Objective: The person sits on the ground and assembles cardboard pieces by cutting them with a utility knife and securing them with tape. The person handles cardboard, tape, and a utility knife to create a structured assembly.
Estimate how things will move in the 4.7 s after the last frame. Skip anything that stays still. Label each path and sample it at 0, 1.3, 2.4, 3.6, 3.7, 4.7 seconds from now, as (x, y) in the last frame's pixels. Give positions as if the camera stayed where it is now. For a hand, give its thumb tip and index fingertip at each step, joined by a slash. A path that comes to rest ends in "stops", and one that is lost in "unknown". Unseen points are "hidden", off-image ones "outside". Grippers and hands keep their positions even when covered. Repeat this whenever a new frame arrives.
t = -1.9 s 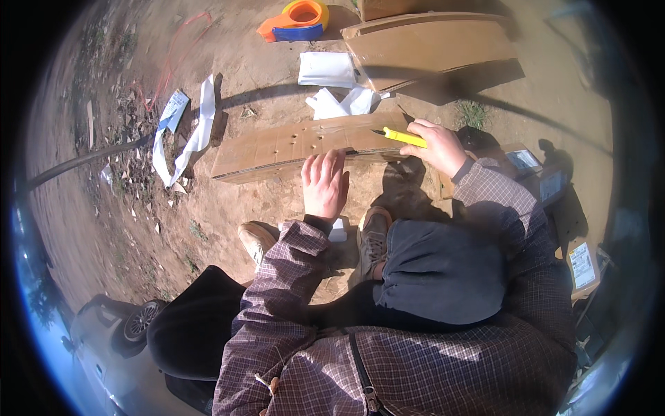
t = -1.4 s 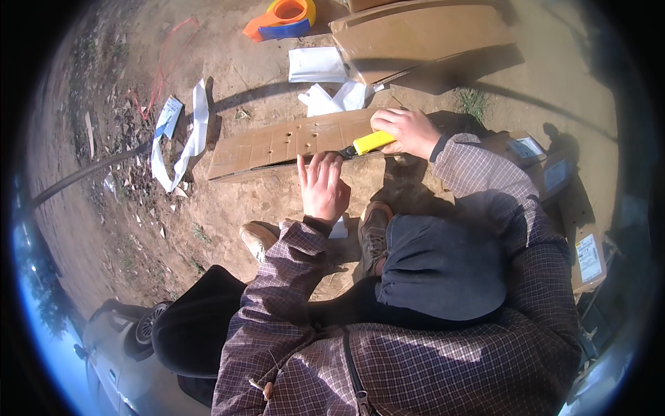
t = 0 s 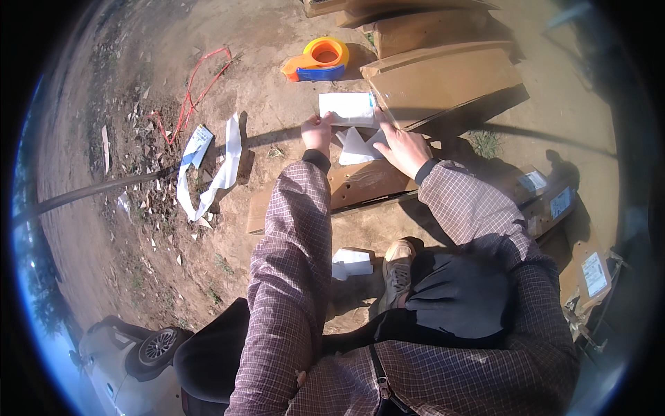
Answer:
folded strip of white paper slips: (350, 123) (353, 142) (365, 127) (356, 130) (354, 126) (360, 132)
left hand: (329, 112)/(330, 119) (341, 152)/(349, 149) (380, 145)/(376, 142) (340, 133)/(317, 91) (341, 134)/(319, 88) (389, 220)/(380, 200)
right hand: (382, 144)/(379, 113) (380, 168)/(372, 149) (395, 150)/(392, 130) (402, 212)/(399, 194) (403, 212)/(399, 194) (401, 213)/(399, 201)

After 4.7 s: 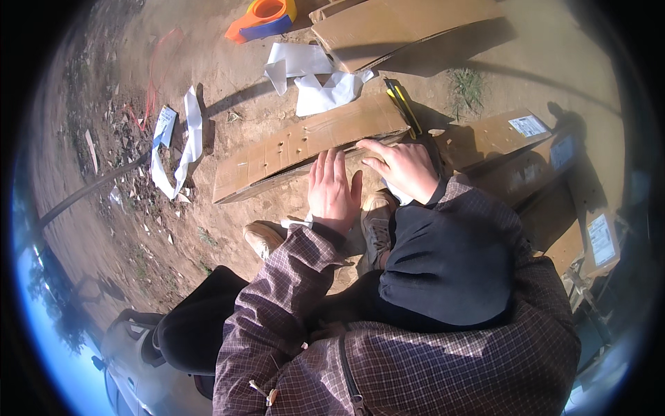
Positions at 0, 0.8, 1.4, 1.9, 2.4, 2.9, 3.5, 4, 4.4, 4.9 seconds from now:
long cardboard box with punched holes: (306, 146) (302, 149) (296, 150) (292, 151) (291, 149) (287, 149) (290, 148) (293, 146) (298, 146) (289, 155)
small white and blue paper slip: (399, 193) (359, 158) (364, 158) (365, 159) (365, 154) (353, 150) (354, 150) hidden hidden hidden
left hand: (355, 170)/(341, 149) (338, 157)/(343, 150) (341, 157)/(348, 141) (343, 162)/(348, 145) (346, 159)/(350, 143) (347, 158)/(352, 142) (346, 159)/(351, 142) (351, 165)/(345, 145) (362, 158)/(350, 148) (337, 177)/(326, 141)
right hand: (368, 162)/(367, 149) (400, 134)/(376, 148) (402, 130)/(387, 145) (419, 138)/(405, 145) (422, 133)/(395, 145) (388, 130)/(369, 140) (380, 142)/(364, 145) (366, 160)/(367, 139) (387, 158)/(382, 145) (369, 144)/(360, 129)

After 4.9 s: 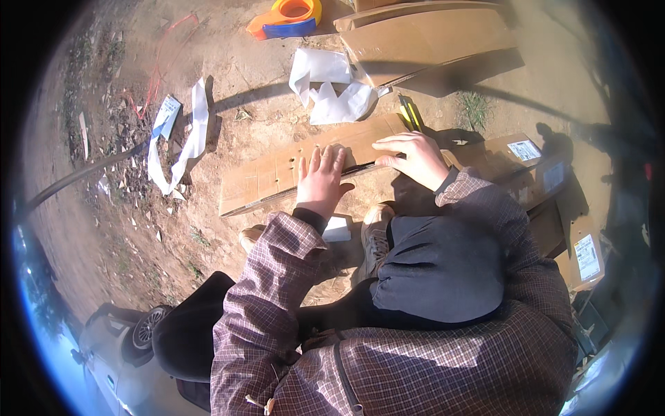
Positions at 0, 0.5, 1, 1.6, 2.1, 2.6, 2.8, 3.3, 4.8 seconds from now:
long cardboard box with punched holes: (312, 161) (325, 164) (316, 169) (325, 165) (357, 163) (332, 152) (315, 170) (331, 166) (328, 168)
orange and blue tape dispenser: (288, 18) (306, 18) (368, 143) (392, 224) (385, 212) (369, 219) (321, 161) (332, 222) (298, 236)
left hand: (348, 186)/(341, 149) (366, 175)/(360, 146) (358, 178)/(350, 147) (355, 176)/(354, 145) (394, 161)/(374, 144) (340, 172)/(340, 139) (309, 195)/(299, 166) (313, 195)/(306, 164) (293, 206)/(278, 171)
right hand: (385, 157)/(377, 143) (319, 27)/(291, 15) (350, 111)/(358, 128) (390, 230)/(400, 201) (376, 225)/(392, 202) (365, 217)/(373, 192) (308, 147)/(323, 132) (324, 243)/(338, 215) (296, 258)/(303, 229)

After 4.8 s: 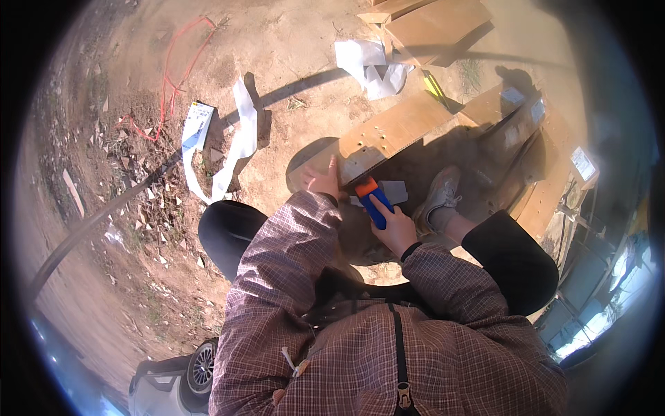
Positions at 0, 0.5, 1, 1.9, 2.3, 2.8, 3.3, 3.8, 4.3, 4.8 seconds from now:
long cardboard box with punched holes: (366, 144) (372, 126) (367, 145) (367, 145) (367, 145) (367, 145) (365, 149) (370, 141) (517, 153) (520, 129)
long plain-topped cardboard box: (439, 28) (439, 28) (439, 28) (439, 28) (439, 28) (439, 28) (439, 28) (439, 28) (439, 28) (429, 16)
orange and blue tape dispenser: (374, 202) (360, 198) (383, 197) stops
long strip of shipping labels: (219, 140) (219, 140) (231, 133) (258, 124) (301, 103) (264, 100) stops
printed shipping label: hidden hidden hidden hidden hidden (388, 110) (381, 124) (384, 120) (551, 128) (538, 108)
left hand: (343, 185)/(322, 157) (347, 137)/(327, 135) (207, 114)/(192, 110) (285, 112)/(271, 97) (305, 115)/(306, 104) (267, 184)/(233, 182) (295, 195)/(278, 194) (287, 195)/(285, 190) (466, 139)/(456, 128) (395, 62)/(388, 13)
right hand: (373, 225)/(373, 196) (358, 216)/(359, 190) (374, 226)/(369, 211) (277, 93)/(286, 100) (347, 76)/(335, 72) (428, 108)/(418, 105) (393, 123)/(386, 111) (422, 114)/(422, 112) (561, 120)/(566, 115) (414, 107)/(420, 89)

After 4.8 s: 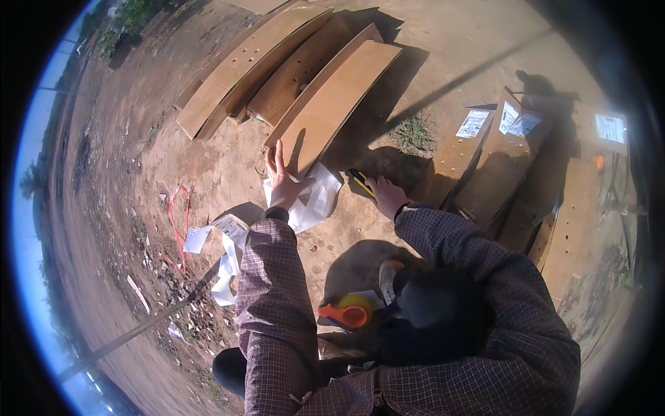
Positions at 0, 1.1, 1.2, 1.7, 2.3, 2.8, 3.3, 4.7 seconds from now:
long plain-topped cardboard box: (335, 104) (298, 261) (298, 261) (293, 269) stops
yellow utility knife: (364, 183) (392, 202) (376, 206) (306, 268) (418, 212) (321, 269) (394, 227) (385, 237)
left hand: (315, 180)/(280, 140) (239, 315)/(235, 308) (255, 299)/(250, 292) (294, 281)/(289, 272) (288, 283)/(278, 272) (314, 296)/(296, 282) (315, 296)/(299, 282) (266, 199)/(273, 204)
right hand: (371, 203)/(369, 182) (388, 213)/(389, 199) (374, 216)/(380, 201) (315, 268)/(297, 267) (426, 213)/(405, 207) (330, 267)/(309, 268) (402, 226)/(376, 229) (325, 188)/(318, 175)

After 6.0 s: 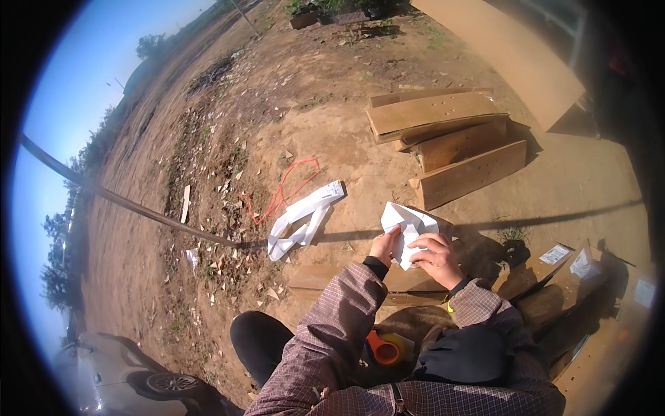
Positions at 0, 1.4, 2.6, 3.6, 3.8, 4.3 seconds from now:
folded strip of white paper slips: (408, 231) (391, 239) stops
small white and blue paper slip: hidden (420, 275) (424, 304) (410, 288) (411, 289) (412, 293)
left hand: (398, 224)/(401, 230) (389, 317)/(384, 297) (391, 295)/(387, 297) (394, 290)/(392, 287) stops
right hand: (417, 261)/(416, 260) (433, 284)/(430, 272) (440, 307)/(432, 301) (429, 292)/(424, 290) (425, 298)/(426, 288) (415, 310)/(433, 303)

